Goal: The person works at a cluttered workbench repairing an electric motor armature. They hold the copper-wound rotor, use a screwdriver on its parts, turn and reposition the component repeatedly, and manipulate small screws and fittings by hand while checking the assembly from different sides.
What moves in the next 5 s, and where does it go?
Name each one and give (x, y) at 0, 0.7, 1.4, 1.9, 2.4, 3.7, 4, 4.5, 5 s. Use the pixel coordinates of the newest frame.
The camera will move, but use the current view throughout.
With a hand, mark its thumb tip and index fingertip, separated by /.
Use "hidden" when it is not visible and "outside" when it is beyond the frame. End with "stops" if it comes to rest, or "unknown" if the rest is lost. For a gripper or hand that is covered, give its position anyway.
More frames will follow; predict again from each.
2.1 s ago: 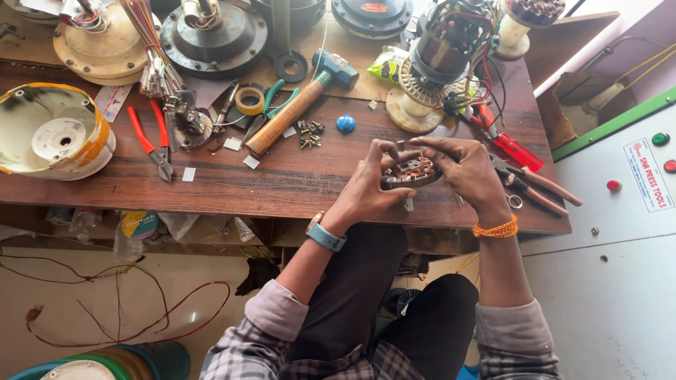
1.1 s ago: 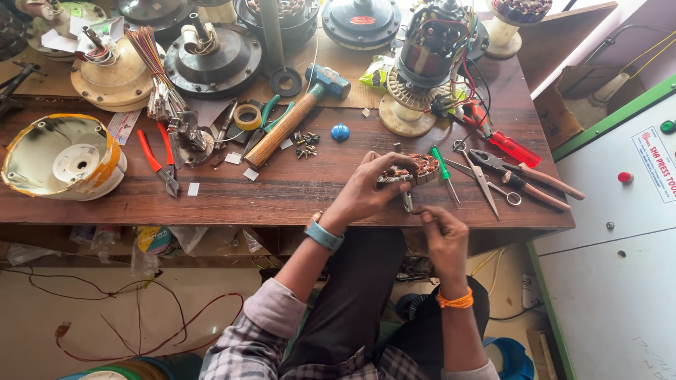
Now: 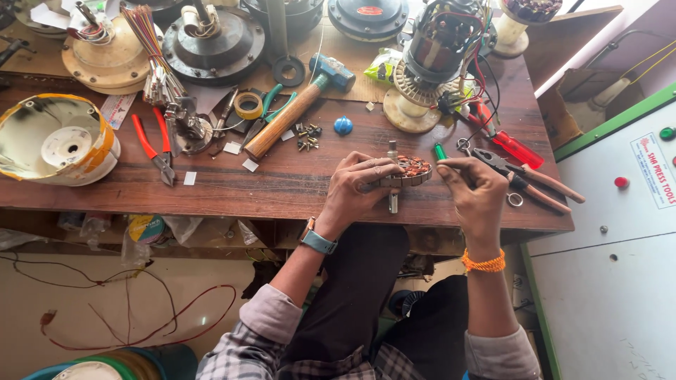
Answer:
copper-wound motor armature with shaft: (397, 172) (399, 171) (408, 168) (417, 172) (410, 175) (411, 169) (408, 174) stops
left hand: (397, 192)/(399, 167) (406, 191)/(395, 161) (412, 180)/(408, 122) (426, 200)/(432, 148) (414, 194)/(423, 169) (410, 181)/(403, 137) (403, 189)/(395, 149) (417, 209)/(412, 176) (413, 203)/(408, 171)
right hand: (440, 168)/(441, 163) (413, 147)/(418, 143) (434, 181)/(440, 183) (417, 209)/(420, 210) (459, 183)/(463, 186) (416, 203)/(421, 206) (413, 205)/(415, 209) (413, 206)/(411, 204) (414, 206)/(411, 200)

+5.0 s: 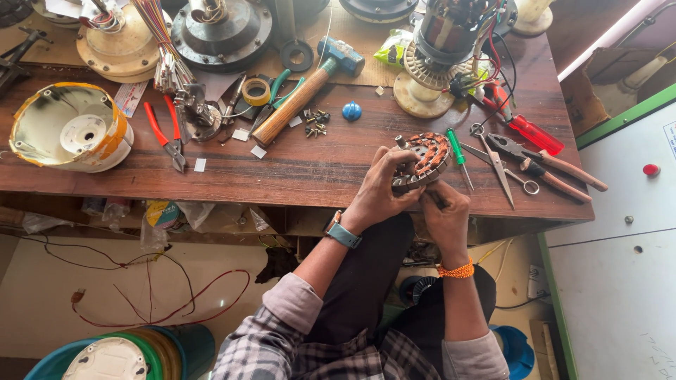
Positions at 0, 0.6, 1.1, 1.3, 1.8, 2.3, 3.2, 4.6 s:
left hand: (421, 189)/(415, 156) (426, 193)/(435, 172) (422, 188)/(416, 144) (421, 199)/(419, 153) (424, 203)/(430, 165) (421, 181)/(426, 155) (429, 198)/(417, 148) (420, 168)/(420, 157)
right hand: (422, 192)/(420, 187) (426, 186)/(422, 177) (421, 188)/(421, 186) (419, 189)/(415, 189) (425, 184)/(419, 188) (423, 193)/(417, 197) (429, 176)/(428, 172) (436, 197)/(432, 194)

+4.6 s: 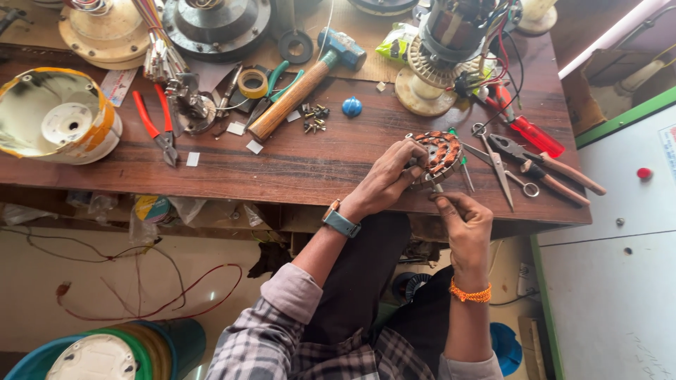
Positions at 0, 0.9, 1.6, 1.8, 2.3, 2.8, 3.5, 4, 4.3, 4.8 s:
left hand: (422, 170)/(423, 159) (443, 187)/(436, 160) (418, 186)/(428, 158) (421, 183)/(432, 156) (426, 186)/(430, 158) (431, 163)/(419, 146) (432, 174)/(433, 127) (433, 176)/(433, 120) (432, 175)/(433, 127) (439, 174)/(437, 119)
right hand: (437, 199)/(433, 196) (441, 207)/(435, 202) (454, 209)/(447, 207) (474, 203)/(469, 201) (479, 158)/(482, 157) (442, 130)/(447, 128) (446, 176)/(453, 176) (422, 193)/(426, 192) (422, 194)/(425, 195) (442, 188)/(443, 187)

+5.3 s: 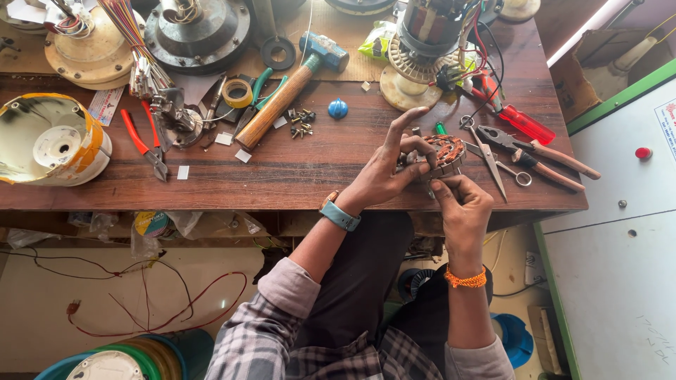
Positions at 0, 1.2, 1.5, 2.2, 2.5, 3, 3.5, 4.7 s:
copper-wound motor armature with shaft: (433, 158) (436, 161) (433, 156) (419, 163) (425, 161) (434, 151) stops
left hand: (429, 169)/(421, 105) (440, 190)/(438, 133) (440, 181)/(442, 154) (420, 185)/(421, 155) (430, 184)/(431, 152) (434, 162)/(422, 133) (430, 185)/(433, 117) (439, 182)/(439, 115)
right hand: (432, 182)/(432, 185) (447, 180)/(447, 176) (452, 182)/(451, 178) (439, 168)/(443, 165) (445, 150)/(450, 148) (447, 138)/(453, 136) (461, 174)/(466, 175) (441, 192)/(444, 193)

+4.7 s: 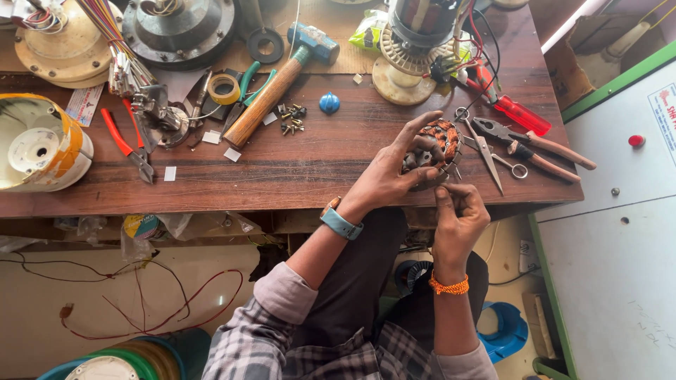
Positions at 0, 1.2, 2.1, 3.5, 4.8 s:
copper-wound motor armature with shaft: (431, 149) (433, 149) (411, 165) (410, 163) (422, 159)
left hand: (436, 177)/(434, 108) (449, 177)/(445, 147) (401, 178)/(420, 159) (417, 188)/(420, 155) (424, 193)/(420, 108)
right hand: (438, 187)/(441, 188) (445, 176)/(444, 174) (440, 178)/(443, 176) (436, 191)/(441, 186) (435, 144)/(440, 137)

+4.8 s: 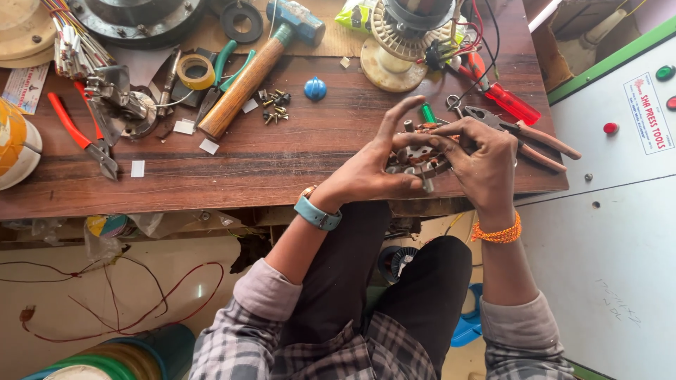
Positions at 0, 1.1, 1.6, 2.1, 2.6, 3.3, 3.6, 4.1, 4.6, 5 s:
copper-wound motor armature with shaft: (419, 153) (445, 144) (440, 145) (447, 132) (442, 137) (431, 149) (437, 146) (433, 147) (419, 152) (399, 153)
left hand: (423, 189)/(417, 98) (441, 182)/(462, 97) (438, 179)/(409, 118) (461, 136)/(462, 114) (461, 152)/(448, 124) (446, 160)/(434, 157) (451, 158)/(438, 151) (459, 150)/(470, 99) (436, 144)/(444, 46) (412, 133)/(386, 62)
right hand: (433, 137)/(438, 129) (450, 177)/(455, 177) (460, 180)/(458, 184) (454, 166)/(450, 170) (450, 173)/(448, 178) (460, 162)/(463, 164) (459, 153)/(463, 150) (452, 134)/(455, 132) (439, 126)/(443, 117) (412, 100)/(413, 89)

